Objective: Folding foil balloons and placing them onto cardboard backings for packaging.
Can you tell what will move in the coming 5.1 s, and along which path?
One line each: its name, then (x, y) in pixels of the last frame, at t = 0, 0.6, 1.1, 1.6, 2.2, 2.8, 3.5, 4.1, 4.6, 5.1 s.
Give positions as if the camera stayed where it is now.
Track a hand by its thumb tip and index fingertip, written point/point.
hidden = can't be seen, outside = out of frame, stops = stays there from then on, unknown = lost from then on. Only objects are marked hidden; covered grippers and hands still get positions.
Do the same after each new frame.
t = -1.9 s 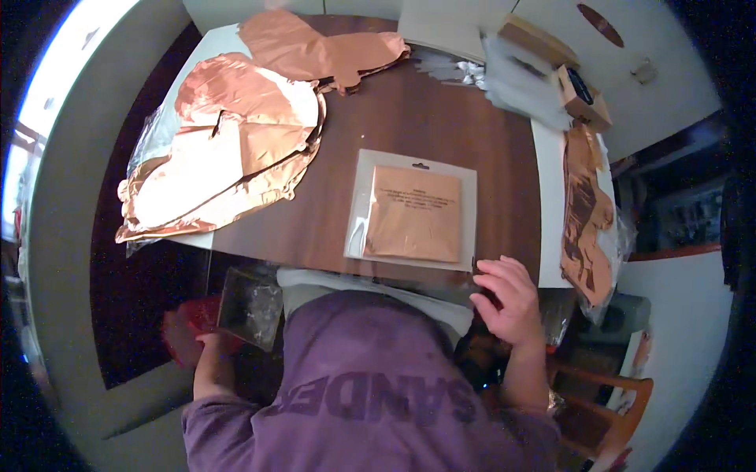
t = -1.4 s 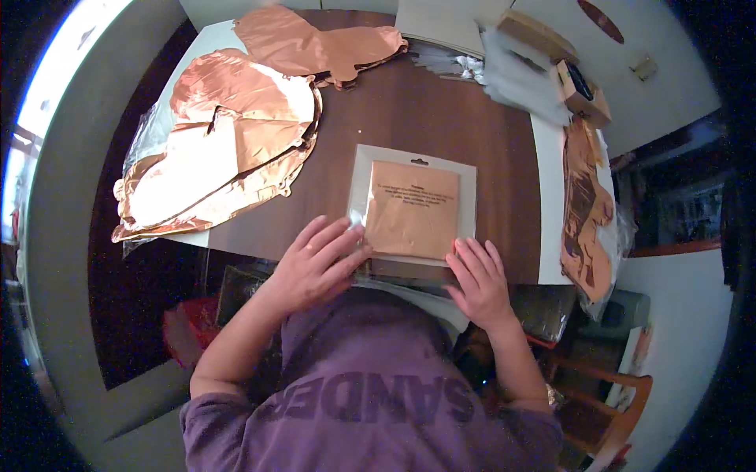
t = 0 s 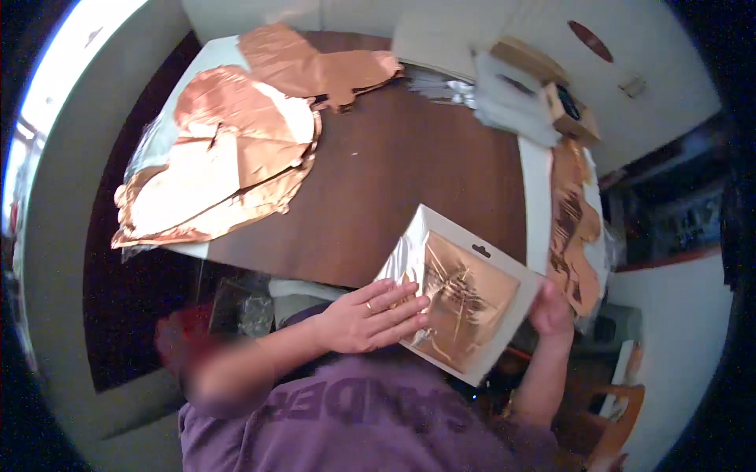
clear packet with folded copper balloons: (464, 295) (492, 356) (525, 324) (508, 323) hidden hidden hidden hidden hidden hidden
copper letter A foil balloon: (222, 163) (222, 163) (222, 163) (222, 163) (222, 163) (233, 170) (278, 184) (392, 189) (450, 203) (499, 197)
copper shaped foil balloon: (574, 230) (574, 230) (574, 230) (574, 230) (574, 230) (574, 230) (574, 230) (574, 230) (574, 230) (560, 210)
left hand: (392, 327)/(421, 312) (407, 367)/(440, 361) (335, 328)/(353, 318) (325, 325)/(342, 313) (220, 211)/(219, 183) (237, 172)/(232, 169) (247, 179)/(228, 143) (345, 243)/(339, 215) (376, 217)/(389, 179) (386, 210)/(405, 176)
right hand: (552, 289)/(519, 276) (523, 369)/(521, 364) (547, 335)/(549, 329) (525, 311)/(527, 308) (482, 324)/(484, 317) (287, 180)/(279, 152) (395, 187)/(384, 188) (444, 229)/(453, 192) (521, 195)/(525, 186) (550, 180)/(557, 186)

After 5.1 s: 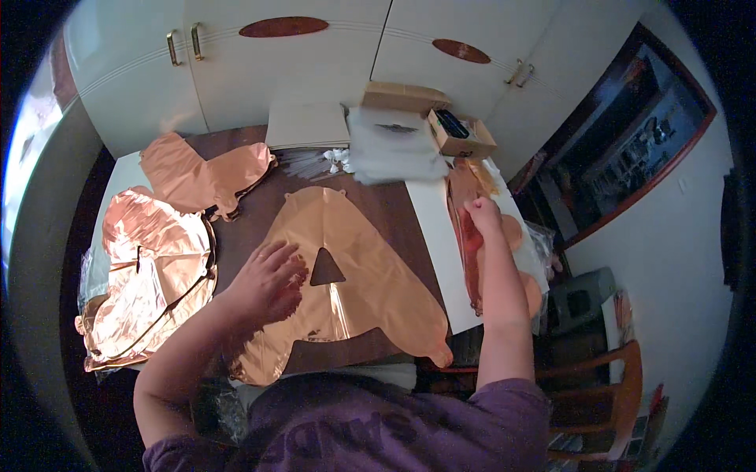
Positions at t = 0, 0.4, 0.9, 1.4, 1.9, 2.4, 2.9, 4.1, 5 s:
copper shaped foil balloon: (478, 230) (480, 229) (513, 235) (605, 250) (343, 270) (344, 275) stops
copper shaped foil balloon: (207, 175) (207, 175) (207, 175) (207, 175) (207, 175) (204, 175) (208, 172) (221, 173) (250, 167)
left hand: (295, 296)/(302, 262) (352, 269)/(358, 250) (466, 248)/(465, 218) (470, 243)/(467, 211) (271, 307)/(268, 274) (234, 220)/(237, 207) (231, 193)/(225, 198) (219, 177)/(214, 183) (211, 185)/(217, 167)
right hand: (460, 205)/(470, 208) (469, 203)/(473, 205) (532, 219)/(533, 217) (636, 203)/(624, 198) (304, 216)/(310, 217) (324, 229)/(330, 212) (250, 208)/(247, 201) (233, 200)/(239, 181) (251, 168)/(248, 125)

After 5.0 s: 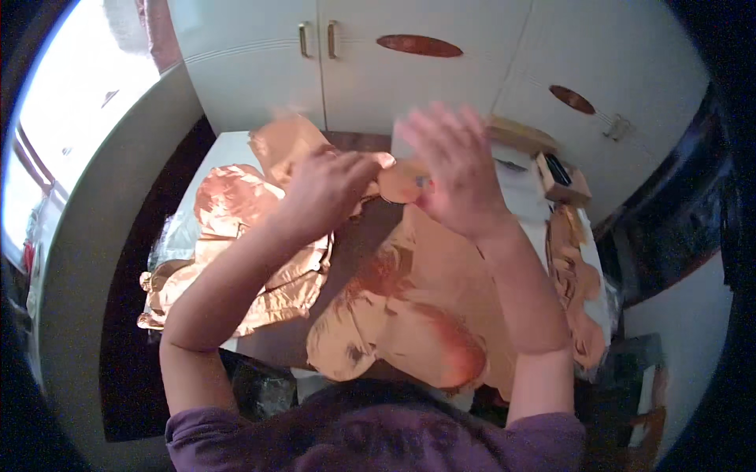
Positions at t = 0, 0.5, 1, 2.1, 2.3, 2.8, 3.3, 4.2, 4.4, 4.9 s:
copper shaped foil balloon: (396, 177) (472, 197) (457, 319) (453, 319) (454, 320) (460, 312) (461, 305) (448, 295) stops
left hand: (358, 185)/(368, 169) (391, 328)/(403, 297) (400, 346)/(403, 305) (393, 342)/(406, 310) (398, 340)/(411, 309) (434, 337)/(447, 321) (434, 339)/(450, 321) (419, 336)/(454, 318) (424, 335)/(453, 317) (424, 331)/(453, 318)
right hand: (406, 179)/(416, 139) (529, 203)/(531, 194) (478, 371)/(478, 359) (472, 402)/(466, 404) (479, 385)/(473, 383) (480, 378)/(474, 382) (487, 376)/(480, 380) (471, 354)/(476, 334) (455, 360)/(465, 331) (447, 365)/(461, 327)

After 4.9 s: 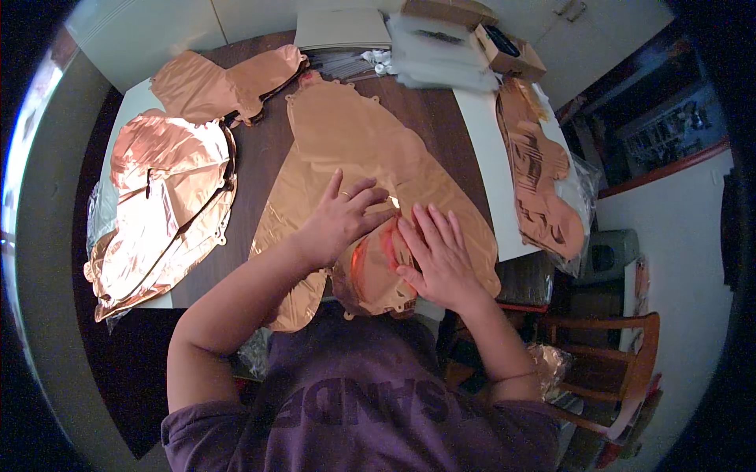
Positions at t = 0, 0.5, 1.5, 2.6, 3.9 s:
copper shaped foil balloon: (364, 175) (364, 177) (360, 176) (355, 159) (349, 164)
left hand: (363, 232)/(394, 209) (387, 240)/(405, 217) (381, 249)/(402, 218) (377, 234)/(375, 184) (349, 232)/(336, 176)
right hand: (399, 267)/(404, 218) (396, 268)/(404, 222) (425, 297)/(415, 280) (406, 142)/(413, 133) (381, 175)/(371, 140)

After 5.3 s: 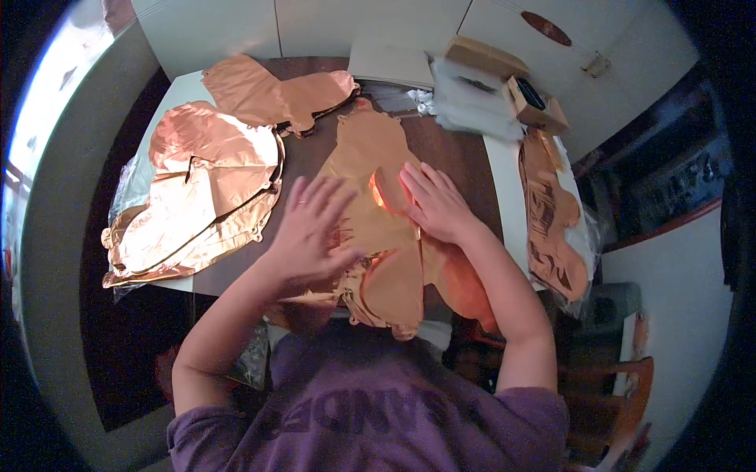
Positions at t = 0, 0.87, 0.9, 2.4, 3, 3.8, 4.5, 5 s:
copper letter A foil balloon: (319, 265) (446, 242) (447, 242) (380, 258) (373, 263) (369, 251) (344, 248) (350, 253)
copper shaped foil balloon: (378, 201) (385, 184) (385, 184) (367, 158) (363, 155) (363, 135) (364, 155) (366, 157)
left hand: (364, 255)/(354, 191) (381, 259)/(378, 202) (381, 259)/(377, 201) (368, 254)/(376, 197) (373, 236)/(382, 200) (404, 176)/(401, 157) (283, 290)/(268, 275) (331, 294)/(326, 280)
right hand: (407, 207)/(406, 171) (471, 267)/(489, 268) (470, 265)/(488, 266) (395, 234)/(405, 190) (395, 239)/(407, 193) (383, 264)/(396, 215) (395, 260)/(400, 215) (398, 251)/(399, 206)

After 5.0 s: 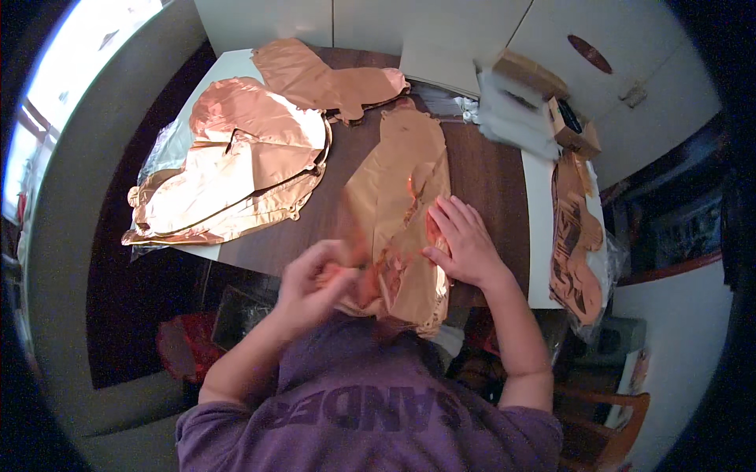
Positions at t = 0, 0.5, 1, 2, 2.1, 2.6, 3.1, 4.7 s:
copper letter A foil balloon: (384, 242) (404, 248) (416, 252) (420, 254) (420, 254) (425, 249) (424, 257) (431, 247)
copper shaped foil balloon: (410, 151) (407, 140) (414, 139) (412, 135) (412, 135) (416, 140) (426, 144) (416, 134)
left hand: (359, 281)/(355, 267) (392, 243)/(374, 197) (416, 245)/(402, 190) (421, 250)/(412, 200) (422, 250)/(415, 200) (421, 242)/(411, 191) (425, 243)/(414, 191) (432, 238)/(420, 188)
right hand: (426, 249)/(434, 204) (428, 242)/(430, 206) (432, 237)/(434, 207) (396, 135)/(444, 112) (396, 134)/(443, 113) (432, 165)/(448, 140) (437, 199)/(447, 172) (416, 144)/(434, 112)

